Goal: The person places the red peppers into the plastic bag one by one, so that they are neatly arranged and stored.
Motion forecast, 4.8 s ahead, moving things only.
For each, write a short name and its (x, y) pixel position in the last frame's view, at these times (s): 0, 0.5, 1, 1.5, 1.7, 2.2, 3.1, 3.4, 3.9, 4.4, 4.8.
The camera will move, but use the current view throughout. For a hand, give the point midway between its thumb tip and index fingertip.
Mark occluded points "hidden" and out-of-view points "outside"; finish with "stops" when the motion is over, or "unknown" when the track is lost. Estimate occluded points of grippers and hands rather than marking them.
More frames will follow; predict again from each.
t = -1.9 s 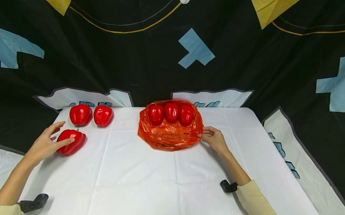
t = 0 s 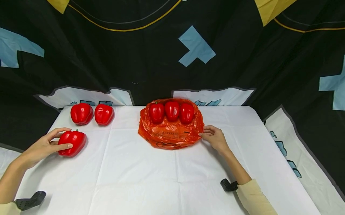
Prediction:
red bell pepper: (72, 143) (83, 138) (109, 133) (132, 127) (140, 127) (158, 129) (181, 129) (184, 130) (186, 130) stops
left hand: (70, 137) (82, 132) (105, 128) (128, 122) (136, 122) (155, 124) (178, 124) (182, 125) stops

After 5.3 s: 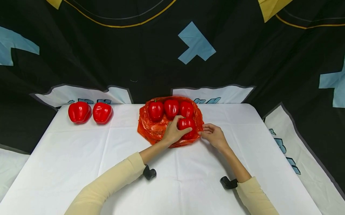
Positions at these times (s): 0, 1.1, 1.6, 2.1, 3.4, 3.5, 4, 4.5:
left hand: (183, 123) (183, 123) (181, 122) (166, 116) (103, 106) (102, 106) stops

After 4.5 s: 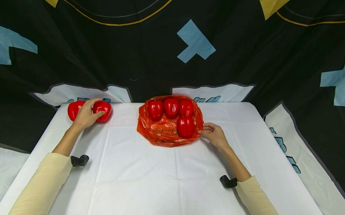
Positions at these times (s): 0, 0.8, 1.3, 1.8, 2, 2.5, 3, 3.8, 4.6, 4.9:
red bell pepper: (102, 112) (105, 112) (106, 112) (117, 109) (124, 110) (143, 116) (155, 121) (166, 125) (169, 126) (170, 126)
left hand: (99, 106) (103, 108) (104, 108) (114, 104) (121, 105) (140, 111) (152, 116) (164, 119) (166, 121) (166, 121)

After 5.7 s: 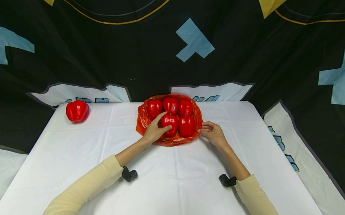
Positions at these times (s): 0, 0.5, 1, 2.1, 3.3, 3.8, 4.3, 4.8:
left hand: (166, 119) (166, 118) (164, 118) (120, 113) (72, 103) (68, 104) (67, 105) unknown

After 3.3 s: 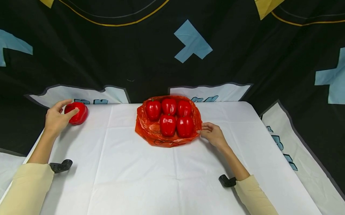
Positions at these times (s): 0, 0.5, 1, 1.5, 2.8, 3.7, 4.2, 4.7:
red bell pepper: (76, 113) (76, 113) (76, 113) hidden (81, 112) (113, 114) (131, 118) (143, 123)

